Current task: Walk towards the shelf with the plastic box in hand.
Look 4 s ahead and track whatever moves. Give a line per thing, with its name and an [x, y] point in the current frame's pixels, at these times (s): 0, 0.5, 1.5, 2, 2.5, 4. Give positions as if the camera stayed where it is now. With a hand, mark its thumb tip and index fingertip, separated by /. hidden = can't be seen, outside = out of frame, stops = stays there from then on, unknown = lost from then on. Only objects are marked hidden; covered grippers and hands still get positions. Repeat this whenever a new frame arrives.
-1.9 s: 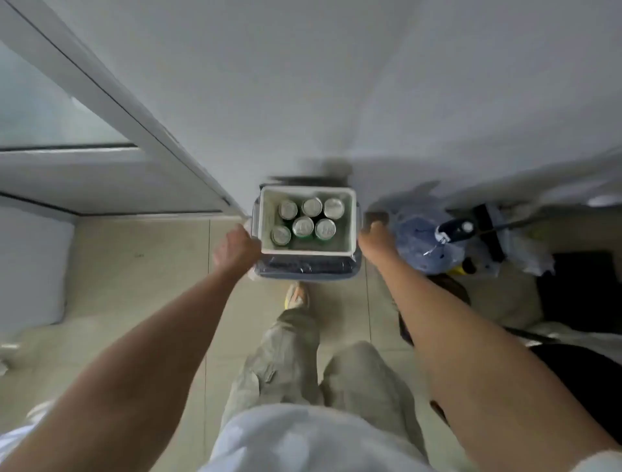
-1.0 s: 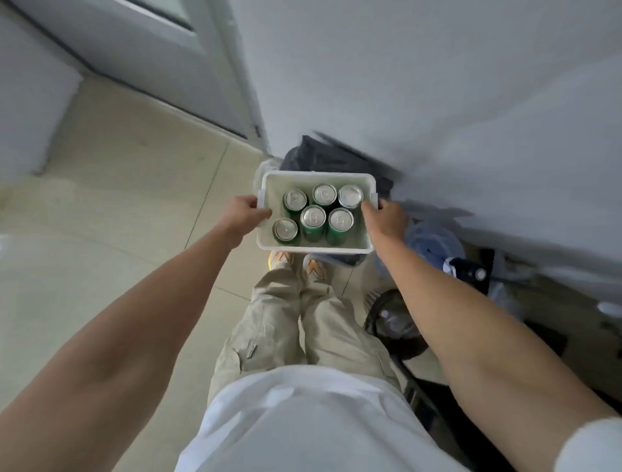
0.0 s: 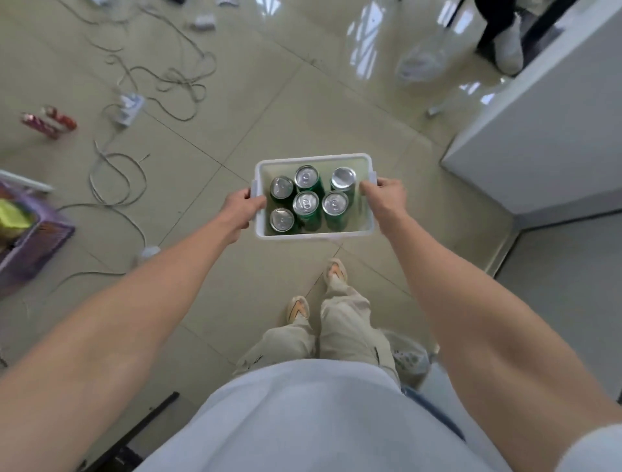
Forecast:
white plastic box: [314, 197] [251, 126] outside outside outside outside
green can: [282, 221] [228, 147] outside outside outside outside
green can: [343, 182] [266, 88] outside outside outside outside
green can: [283, 190] [216, 119] outside outside outside outside
green can: [335, 209] [272, 120] outside outside outside outside
green can: [306, 208] [246, 128] outside outside outside outside
green can: [308, 180] [242, 101] outside outside outside outside
left hand: [264, 205]/[265, 202] [211, 146]/[206, 140] outside outside outside outside
right hand: [362, 191]/[360, 200] [289, 91]/[295, 96] outside outside outside outside

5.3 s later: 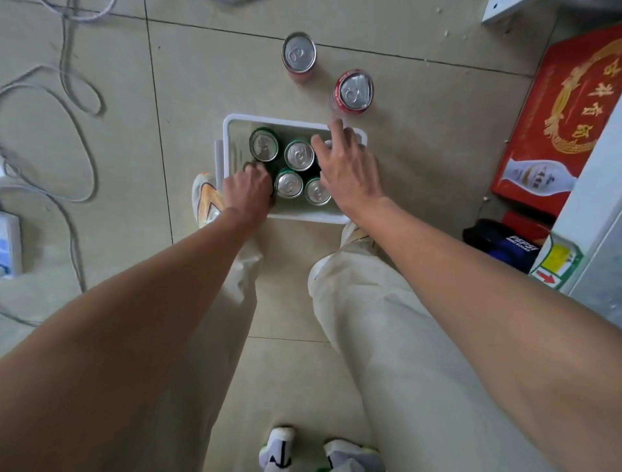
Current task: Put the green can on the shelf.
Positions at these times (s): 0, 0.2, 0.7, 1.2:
green can: [259, 187] [257, 185] [227, 265] hidden
green can: [331, 154] [330, 154] [456, 225] hidden
left hand: [267, 200]/[253, 180] [267, 198]/[252, 176] [267, 312]/[198, 260] unknown
right hand: [341, 162]/[330, 147] [343, 170]/[329, 152] [424, 266]/[493, 209] unknown

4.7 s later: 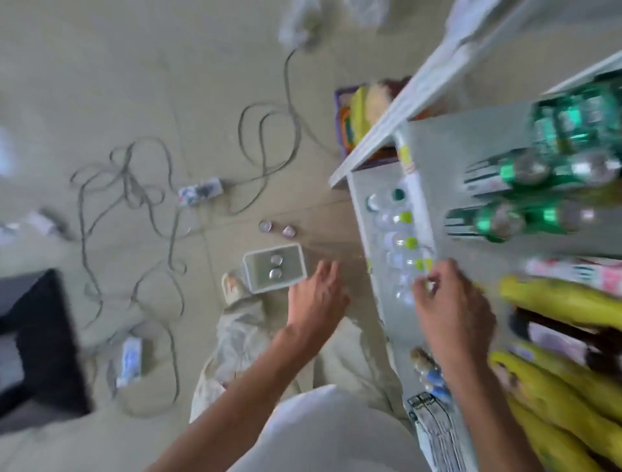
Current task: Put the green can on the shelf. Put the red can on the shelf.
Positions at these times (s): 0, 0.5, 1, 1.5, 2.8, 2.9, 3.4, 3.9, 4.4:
green can: [275, 274] [273, 273] [265, 284] [388, 256] [489, 179] stops
green can: [276, 260] [274, 259] [296, 264] [495, 299] [508, 258] stops
red can: [265, 227] [265, 227] [265, 227] [265, 227] [265, 227] [265, 227] [267, 225] [301, 203] [573, 108]
red can: [289, 232] [289, 232] [289, 232] [289, 232] [289, 232] [289, 232] [285, 231] [347, 268] [538, 318]
left hand: [342, 293]/[337, 278] [280, 275]/[266, 270] [268, 299]/[259, 285] [395, 287]/[393, 242] [256, 242]/[255, 232] [251, 240]/[248, 228] [267, 235]/[268, 221] [297, 222]/[310, 194] [565, 158]/[571, 89]
right hand: [422, 279]/[432, 279] [265, 262]/[280, 256] [286, 269]/[300, 267] [490, 304]/[531, 313] [302, 261]/[315, 257] [283, 245]/[297, 235] [283, 237]/[290, 225] [334, 261]/[364, 272] [549, 326]/[585, 348]

